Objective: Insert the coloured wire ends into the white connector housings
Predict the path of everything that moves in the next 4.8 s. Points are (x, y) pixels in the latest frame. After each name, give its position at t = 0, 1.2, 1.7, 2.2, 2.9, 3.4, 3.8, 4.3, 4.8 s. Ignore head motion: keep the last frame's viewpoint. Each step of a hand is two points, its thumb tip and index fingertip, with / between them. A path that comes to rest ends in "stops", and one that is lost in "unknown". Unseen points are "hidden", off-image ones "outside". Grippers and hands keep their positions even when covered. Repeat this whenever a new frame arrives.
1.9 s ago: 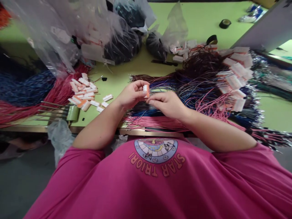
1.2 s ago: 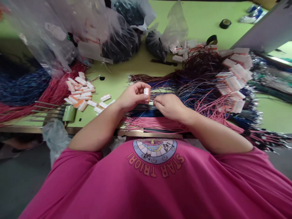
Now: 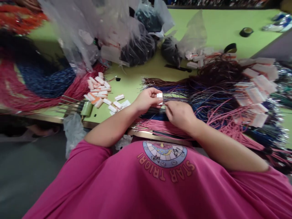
white and orange connector housing: (160, 97) (268, 89) hidden hidden hidden hidden hidden hidden hidden
white and orange connector housing: (120, 97) (120, 97) hidden hidden hidden hidden (129, 74) (156, 82) (159, 87)
white and orange connector housing: (107, 102) (107, 102) hidden hidden hidden hidden (125, 83) (148, 76) (152, 84)
white and orange connector housing: (117, 105) (117, 105) hidden hidden hidden hidden (130, 94) (150, 89) (150, 96)
pink wire: (166, 104) (237, 112) hidden hidden hidden hidden hidden hidden hidden
left hand: (164, 102)/(161, 95) (166, 131)/(174, 118) (140, 107)/(144, 97) (123, 103)/(123, 96) (121, 97)/(122, 94) unknown
right hand: (166, 108)/(165, 109) (264, 108)/(259, 108) unknown

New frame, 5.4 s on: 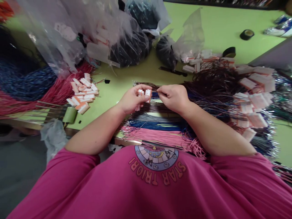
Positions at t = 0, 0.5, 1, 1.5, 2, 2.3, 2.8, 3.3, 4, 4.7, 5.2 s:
white and orange connector housing: (148, 94) (150, 96) (144, 87) (141, 86) (139, 84) (142, 88) (148, 96) (150, 97) (150, 96) (141, 87) (142, 88)
white and orange connector housing: (141, 92) (144, 95) (134, 85) (133, 84) (130, 83) (133, 85) (140, 93) (142, 95) (142, 93) (134, 86) (135, 87)
white and orange connector housing: (138, 108) (136, 105) (135, 103) (134, 101) (132, 99) (134, 102) (137, 108) hidden hidden hidden hidden
brown wire: (157, 91) (156, 93) (164, 81) (160, 82) (158, 79) (160, 83) hidden hidden hidden hidden hidden
dark blue wire: hidden hidden hidden (163, 93) (169, 91) (161, 107) (157, 92) (157, 95) (155, 95) hidden hidden
grey-brown wire: hidden hidden hidden hidden hidden hidden hidden hidden hidden (156, 106) (161, 98)
left hand: (151, 97)/(151, 89) (153, 101)/(153, 93) (145, 89)/(144, 81) (142, 86)/(141, 78) (142, 85)/(140, 77) (144, 89)/(143, 80) (152, 99)/(150, 89) (152, 101)/(152, 92) (152, 100)/(153, 92) (142, 90)/(142, 82) (144, 91)/(144, 83)
right hand: (159, 93)/(156, 95) (156, 94)/(153, 97) (167, 85)/(162, 86) (167, 94)/(165, 96) (170, 91)/(167, 92) (164, 110)/(158, 111) (159, 92)/(153, 93) (157, 97)/(157, 98) (155, 95)/(153, 97) (157, 107)/(156, 108) (163, 102)/(162, 105)

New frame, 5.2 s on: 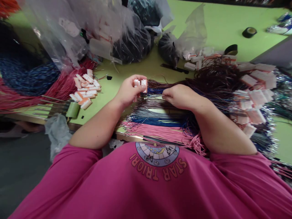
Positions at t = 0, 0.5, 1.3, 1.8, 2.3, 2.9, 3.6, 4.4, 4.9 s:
white and orange connector housing: (144, 85) (150, 91) (150, 93) (149, 91) (146, 86) (150, 94) (151, 95) (152, 97) (149, 89)
white and orange connector housing: (137, 83) (141, 88) (143, 90) (142, 88) (139, 84) (143, 90) (144, 91) (146, 94) (142, 86)
grey-brown wire: (162, 95) (159, 90) (158, 93) (157, 91) hidden hidden hidden hidden hidden
grey wire: hidden hidden hidden hidden (154, 113) (156, 96) (159, 97) (157, 99) hidden
left hand: (146, 87)/(146, 80) (152, 93)/(151, 84) (155, 97)/(153, 87) (151, 94)/(151, 85) (148, 90)/(148, 82) (154, 98)/(154, 87) (154, 99)/(153, 88) (154, 101)/(156, 93) (149, 92)/(151, 84)
right hand: (164, 98)/(163, 101) (160, 92)/(156, 94) (159, 92)/(157, 96) (157, 91)/(156, 93) (156, 115)/(156, 117) (156, 99)/(151, 100) (160, 99)/(158, 104) (156, 100)/(157, 105) (163, 123)/(163, 125)

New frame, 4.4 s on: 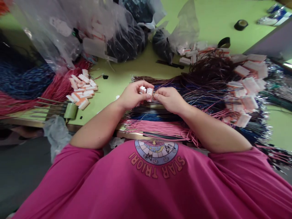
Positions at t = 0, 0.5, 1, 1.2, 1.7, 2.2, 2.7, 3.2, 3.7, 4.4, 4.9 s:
white and orange connector housing: (150, 93) (145, 85) (145, 87) (145, 87) (146, 88) (148, 92) (149, 93) (149, 94) (149, 94) (146, 89) (146, 90)
white and orange connector housing: (143, 90) (138, 83) (139, 84) (139, 84) (140, 86) (141, 89) (142, 89) (142, 90) (143, 91) (139, 86) (140, 86)
teal blue wire: hidden (158, 116) (167, 114) (175, 107) (180, 104) (149, 120) (158, 95) (158, 95) (155, 97) hidden hidden
left hand: (152, 97)/(153, 89) (146, 89)/(147, 81) (147, 90)/(148, 82) (147, 90)/(148, 82) (148, 91)/(149, 83) (151, 95)/(151, 85) (151, 97)/(152, 87) (152, 97)/(152, 88) (153, 99)/(152, 90) (147, 91)/(148, 83) (148, 92)/(149, 84)
right hand: (154, 95)/(154, 101) (162, 118)/(162, 121) (171, 114)/(170, 118) (175, 111)/(175, 114) (180, 104)/(179, 109) (147, 121)/(147, 125) (159, 97)/(157, 98) (160, 98)/(159, 100) (156, 99)/(155, 102) (165, 129)/(165, 131) (168, 126)/(165, 128)

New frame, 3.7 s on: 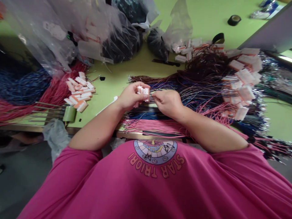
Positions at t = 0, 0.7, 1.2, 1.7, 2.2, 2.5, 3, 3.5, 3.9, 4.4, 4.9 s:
white and orange connector housing: (146, 93) (143, 88) (143, 89) (144, 90) (145, 90) (144, 90) (145, 90) (146, 93) (147, 94) (149, 96) (255, 72)
white and orange connector housing: (140, 90) (136, 85) (137, 85) (137, 86) (138, 87) (137, 87) (137, 88) (139, 90) (140, 91) stops
pink wire: hidden (159, 126) (162, 123) (155, 128) (154, 97) (154, 96) (155, 99) (155, 102) (153, 102) (152, 103) (220, 105)
left hand: (150, 98)/(149, 89) (144, 90)/(145, 82) (145, 91)/(146, 83) (146, 92)/(147, 84) (148, 93)/(148, 83) (148, 93)/(148, 84) (148, 94)/(148, 83) (149, 98)/(151, 86) (149, 98)/(151, 88) (152, 100)/(152, 90) (148, 98)/(147, 89)
right hand: (154, 97)/(153, 100) (163, 127)/(164, 129) (167, 123)/(164, 126) (161, 135)/(153, 136) (154, 100)/(150, 102) (156, 99)/(151, 99) (155, 99)/(156, 104) (156, 104)/(157, 110) (154, 101)/(153, 108) (152, 104)/(156, 109) (255, 78)/(249, 85)

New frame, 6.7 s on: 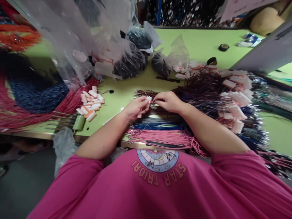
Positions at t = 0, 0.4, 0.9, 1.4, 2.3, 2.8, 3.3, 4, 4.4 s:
white and orange connector housing: (149, 100) (150, 104) (150, 103) (150, 104) (151, 102) (151, 103) (143, 94) stops
brown wire: (154, 100) (157, 99) (157, 101) (156, 101) (156, 101) (155, 100) (158, 92) (157, 91) (160, 92)
dark blue wire: hidden hidden hidden hidden hidden hidden (165, 98) (162, 96) (176, 91)
left hand: (152, 98)/(150, 101) (154, 102)/(152, 99) (154, 106)/(151, 100) (155, 107)/(151, 101) (156, 104)/(152, 100) (157, 106)/(153, 101) (145, 98)/(143, 91) (146, 98)/(145, 90) (147, 98)/(146, 91)
right hand: (155, 102)/(151, 104) (157, 100)/(155, 103) (159, 102)/(159, 106) (157, 101)/(156, 105) (158, 101)/(157, 104) (155, 101)/(155, 105) (169, 98)/(166, 99) (165, 97)/(162, 97) (177, 94)/(175, 96)

